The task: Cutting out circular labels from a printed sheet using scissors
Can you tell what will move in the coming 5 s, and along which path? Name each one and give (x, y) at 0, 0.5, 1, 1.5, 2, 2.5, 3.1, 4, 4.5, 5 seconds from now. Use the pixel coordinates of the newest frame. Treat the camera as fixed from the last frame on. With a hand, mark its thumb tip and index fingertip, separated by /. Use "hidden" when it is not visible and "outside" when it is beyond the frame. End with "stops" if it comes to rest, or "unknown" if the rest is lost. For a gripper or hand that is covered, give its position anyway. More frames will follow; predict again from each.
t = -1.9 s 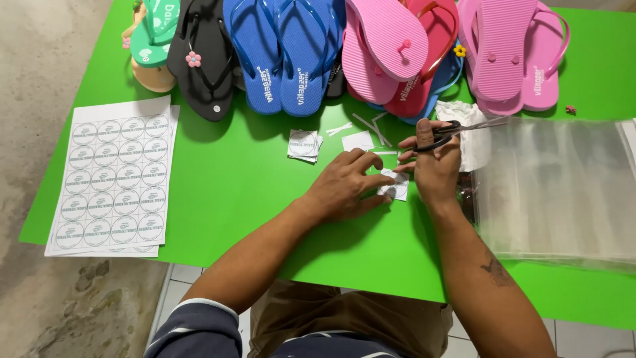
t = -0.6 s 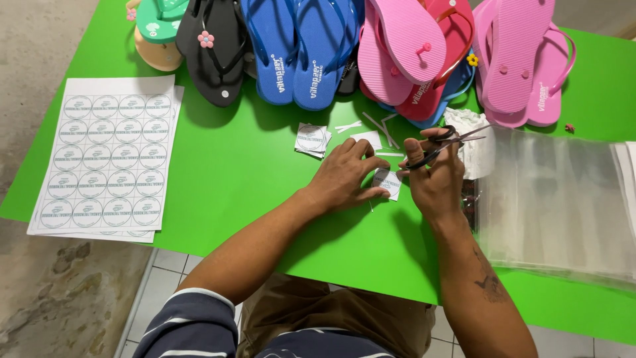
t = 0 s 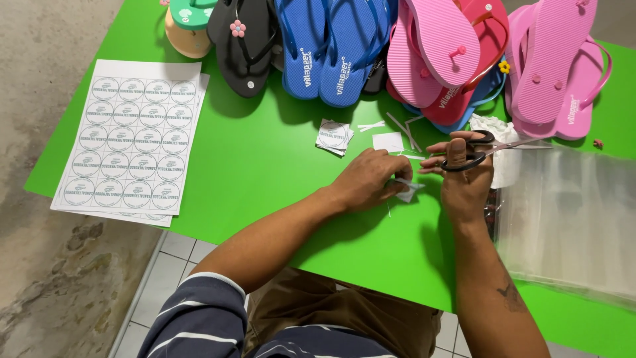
black-handled scissors: (485, 149) (467, 151) (471, 150) (473, 150) (472, 150) (473, 148) (453, 151) (398, 172) stops
single square paper label: (407, 188) (403, 144) (411, 135) (416, 142) (414, 144) (414, 153) (398, 145) (381, 125) stops
left hand: (405, 188)/(404, 180) (402, 149)/(396, 122) (404, 142)/(399, 147) (382, 118)/(398, 142) (400, 130)/(400, 143) (412, 174)/(406, 172) (406, 145)/(400, 151) (392, 126)/(388, 129) stops
right hand: (459, 136)/(452, 136) (420, 147)/(442, 134) (427, 145)/(447, 140) (431, 145)/(452, 141) (429, 146)/(449, 141) (434, 144)/(453, 138) (409, 156)/(432, 143) (392, 174)/(386, 203) (387, 174)/(384, 205) (386, 174)/(385, 206)

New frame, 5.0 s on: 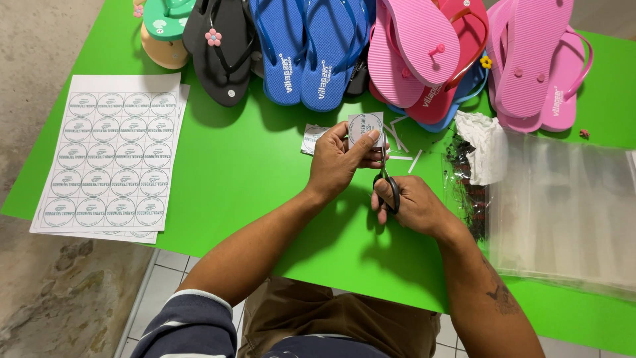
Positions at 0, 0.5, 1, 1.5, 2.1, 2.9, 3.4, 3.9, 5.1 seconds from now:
black-handled scissors: (384, 175) (384, 174) (383, 172) (385, 173) (386, 171) (389, 168) (390, 167) (390, 167) (443, 151)
single square paper label: (366, 129) (365, 130) (364, 129) (366, 130) (367, 131) (371, 136) (372, 136) (373, 136) (384, 165)
left hand: (378, 129)/(373, 135) (379, 129)/(374, 135) (380, 127)/(374, 134) (382, 131)/(376, 135) (384, 132)/(378, 136) (386, 136)/(382, 139) (388, 137)/(383, 138) (386, 137)/(382, 138) (395, 175)/(390, 174)
right hand: (374, 177)/(375, 209) (373, 177)/(375, 209) (370, 176)/(375, 210) (372, 175)/(375, 208) (371, 175)/(376, 207) (374, 171)/(377, 202) (375, 171)/(378, 201) (375, 169)/(379, 201) (401, 151)/(405, 154)

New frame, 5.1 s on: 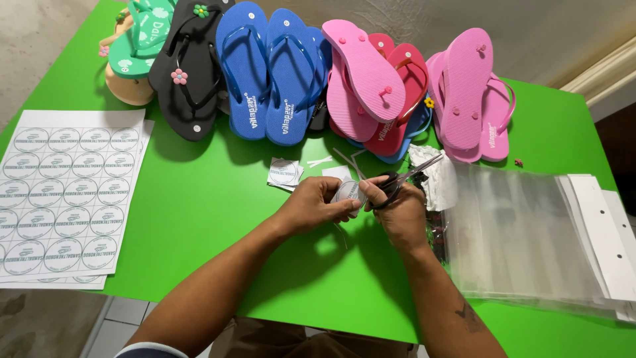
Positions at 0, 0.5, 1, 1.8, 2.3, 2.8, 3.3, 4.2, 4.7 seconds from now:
black-handled scissors: (399, 180) (400, 178) (372, 183) (364, 183) (361, 185) (362, 184) (361, 185) (360, 186) (354, 188)
single square paper label: (347, 195) (304, 162) (284, 173) (283, 170) (286, 170) (271, 164) (254, 159) stops
small stack of cut labels: (285, 174) (285, 174) (285, 174) (286, 170) (288, 171) (271, 165) (256, 160) (255, 165) (255, 165)
left hand: (357, 205)/(353, 203) (296, 156)/(294, 155) (277, 162)/(260, 172) (276, 186)/(274, 149) (281, 185)/(287, 157) (314, 212)/(293, 164) (305, 197)/(273, 160) (316, 200)/(306, 170) (155, 140)/(139, 131)
right hand: (361, 181)/(366, 184) (360, 179)/(364, 186) (348, 190)/(357, 209) (343, 194)/(360, 218) (343, 198)/(361, 217) (343, 198)/(362, 217) (343, 196)/(361, 218) (342, 201)/(364, 219) (341, 202)/(358, 216)

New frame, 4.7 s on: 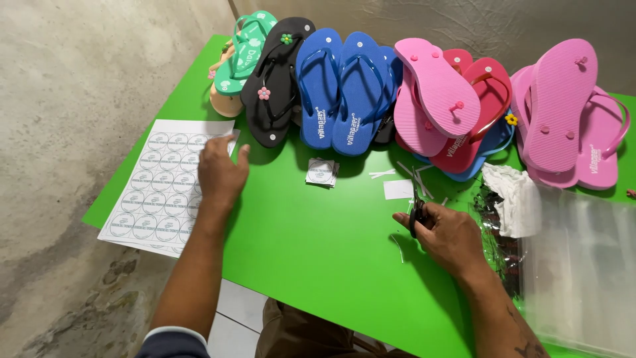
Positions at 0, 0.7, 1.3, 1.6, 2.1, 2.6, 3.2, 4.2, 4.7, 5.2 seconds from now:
black-handled scissors: (415, 203) (415, 204) (415, 204) (414, 204) (412, 205) (413, 205) (412, 205) (486, 193) (482, 191) (525, 197)
printed sheet of circular labels: (167, 187) (158, 181) (161, 182) (162, 181) (158, 178) (156, 176) (172, 123) (374, 146) (373, 150) (383, 138)
left hand: (244, 146)/(233, 139) (196, 136)/(204, 145) (229, 152)/(210, 126) (225, 153)/(230, 150) (215, 145)/(216, 143) (199, 141)/(184, 126) (156, 118)/(165, 129) (362, 123)/(360, 111) (327, 118)/(309, 116) (340, 121)/(338, 131)
right hand: (401, 215)/(418, 232) (399, 219)/(419, 233) (398, 217)/(419, 232) (397, 217)/(418, 232) (399, 217)/(418, 232) (397, 218)/(418, 232) (395, 222)/(421, 231) (448, 191)/(474, 185) (445, 189)/(471, 184) (511, 179)/(497, 184)

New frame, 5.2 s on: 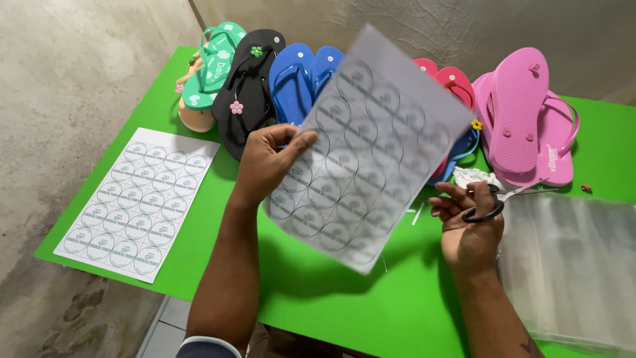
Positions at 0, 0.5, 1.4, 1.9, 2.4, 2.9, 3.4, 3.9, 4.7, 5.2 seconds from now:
black-handled scissors: (495, 199) (461, 207) (485, 199) (490, 194) (453, 207) (397, 234) (399, 224) (401, 221) (401, 218) (400, 216)
printed sheet of circular labels: (360, 151) (385, 122) (395, 134) (391, 133) (379, 117) (373, 123) (375, 129) stops
left hand: (315, 135)/(313, 144) (366, 166)/(357, 171) (373, 172)/(370, 181) (397, 182)/(394, 190) (387, 171)/(382, 187) (379, 174)/(381, 182) (384, 181)/(385, 197) (389, 185)/(390, 198) stops
right hand: (482, 183)/(469, 188) (425, 186)/(449, 182) (453, 184)/(487, 184) (462, 178)/(492, 182) (413, 214)/(418, 209) (390, 240)/(387, 271) (390, 224)/(383, 252) (390, 222)/(388, 254) (388, 220)/(390, 254) (385, 220)/(390, 254)

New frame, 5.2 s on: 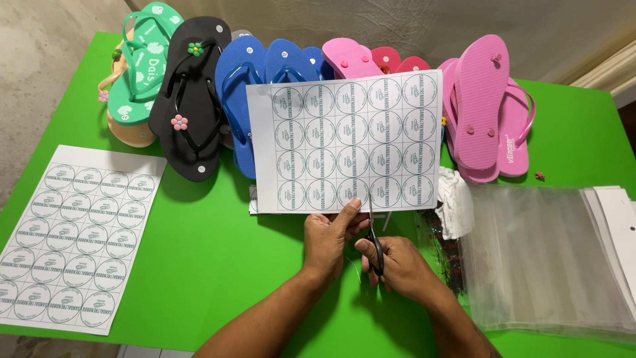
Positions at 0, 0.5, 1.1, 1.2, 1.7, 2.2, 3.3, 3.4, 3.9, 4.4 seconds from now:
printed sheet of circular labels: (345, 143) (344, 142) (349, 147) (351, 148) (349, 149) (353, 151) (350, 152) (356, 155) stops
left hand: (358, 202)/(360, 216) (358, 201)/(362, 213) (361, 201)/(361, 212) (361, 202)/(363, 211) (360, 202)/(362, 210) (363, 205)/(362, 221) (365, 206)/(361, 230) (368, 210)/(346, 239) (370, 212)/(357, 237) (365, 208)/(355, 232)

